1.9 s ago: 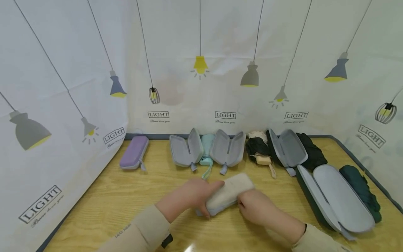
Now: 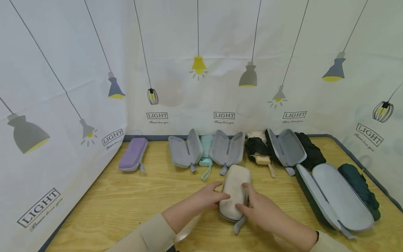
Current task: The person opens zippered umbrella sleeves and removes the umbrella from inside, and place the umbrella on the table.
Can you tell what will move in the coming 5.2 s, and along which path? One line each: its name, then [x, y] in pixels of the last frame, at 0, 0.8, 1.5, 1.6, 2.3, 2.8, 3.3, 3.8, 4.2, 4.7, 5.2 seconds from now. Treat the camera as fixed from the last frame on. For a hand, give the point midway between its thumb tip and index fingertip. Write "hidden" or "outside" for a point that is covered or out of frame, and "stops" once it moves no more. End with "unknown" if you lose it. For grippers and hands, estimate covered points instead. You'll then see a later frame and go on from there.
cream zippered umbrella case with gray lining: [235, 193] [239, 194] [241, 193] [242, 193] [247, 193] [250, 193] [251, 192] [246, 195] [242, 196] stops
cream patterned folded umbrella: hidden hidden [236, 193] [236, 193] [236, 193] [239, 194] [238, 194] [242, 190] [263, 179] [275, 185] [274, 187]
left hand: [225, 188] [230, 190] [228, 190] [228, 190] [228, 191] [229, 192] [229, 193] [225, 189] [219, 185] [218, 181] [220, 180]
right hand: [237, 191] [237, 191] [241, 187] [241, 188] [244, 196] [236, 189] [235, 185] [241, 182] [261, 173] [272, 182] [261, 188]

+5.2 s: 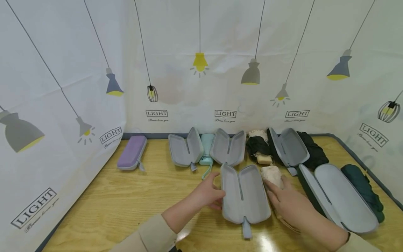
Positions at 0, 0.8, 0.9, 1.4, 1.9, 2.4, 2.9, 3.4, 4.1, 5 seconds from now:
cream zippered umbrella case with gray lining: [244, 195] [256, 194] [258, 193] stops
cream patterned folded umbrella: [276, 188] [285, 184] [287, 183] stops
purple zippered umbrella case: [132, 152] [132, 152] [132, 152] [132, 152] [132, 152] [132, 152] [132, 152] [134, 152] [134, 156] [144, 167]
left hand: [221, 180] [232, 181] [232, 181] [232, 178] [231, 175] [213, 159] [166, 148] [143, 152] [142, 157] [145, 169]
right hand: [262, 189] [274, 183] [275, 182] [273, 180] [262, 177] [242, 176] [224, 177] [216, 182] [208, 183] [199, 190]

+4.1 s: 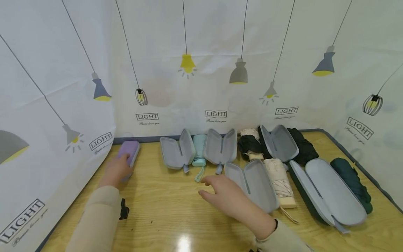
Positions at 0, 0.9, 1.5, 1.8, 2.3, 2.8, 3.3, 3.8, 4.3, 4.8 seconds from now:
purple zippered umbrella case: [125, 160] [135, 171] [143, 182] [149, 185] [160, 193] [172, 196] [181, 197] [185, 197] stops
left hand: [134, 161] [138, 173] [143, 185] [148, 190] [161, 198] [173, 203] [181, 203] [181, 206] [180, 186] [186, 177]
right hand: [200, 184] [191, 192] [187, 199] [185, 203] [181, 209] [183, 211] [192, 212] [201, 222] [208, 214] [209, 211]

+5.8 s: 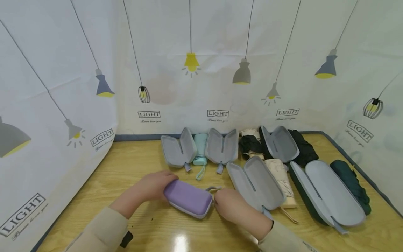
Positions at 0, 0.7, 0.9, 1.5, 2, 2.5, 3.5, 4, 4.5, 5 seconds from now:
purple zippered umbrella case: [187, 197] [190, 195] [197, 195] [191, 199] [196, 199] [198, 200] [200, 203] [194, 203] [192, 192] [190, 191]
left hand: [176, 188] [179, 193] [183, 196] [176, 196] [190, 203] [194, 201] [201, 178] [184, 184] [180, 188] [177, 188]
right hand: [218, 201] [205, 210] [200, 211] [202, 209] [205, 210] [211, 216] [221, 210] [220, 206] [217, 206] [214, 204]

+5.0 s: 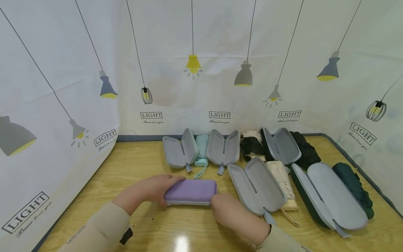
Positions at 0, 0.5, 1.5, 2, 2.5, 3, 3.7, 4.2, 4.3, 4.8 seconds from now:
purple zippered umbrella case: [191, 192] [193, 195] [198, 194] [198, 192] [195, 191] [196, 190] [197, 193] [189, 193] [187, 193] [177, 192]
purple folded umbrella: hidden hidden hidden hidden hidden hidden hidden hidden [179, 197] [171, 190]
left hand: [178, 189] [180, 196] [185, 200] [187, 201] [188, 184] [188, 183] [193, 179] [184, 180] [180, 180] [166, 178]
right hand: [214, 205] [209, 204] [204, 206] [204, 202] [206, 193] [197, 192] [198, 187] [190, 187] [188, 187] [181, 189]

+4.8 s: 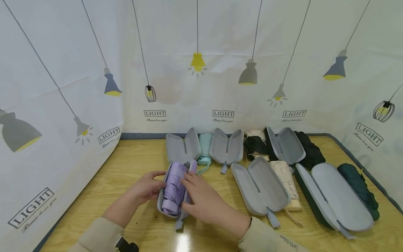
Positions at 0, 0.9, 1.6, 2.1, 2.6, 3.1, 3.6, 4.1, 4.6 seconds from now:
purple zippered umbrella case: [180, 190] [184, 193] [190, 191] [186, 190] [178, 192] [175, 192] [177, 193] [181, 188] hidden
purple folded umbrella: [174, 188] [176, 188] [181, 187] [186, 183] [201, 176] [210, 187] [208, 191] [210, 194] hidden
right hand: [184, 187] [180, 179] [186, 175] [190, 171] [204, 165] [211, 175] [202, 185] [205, 197] unknown

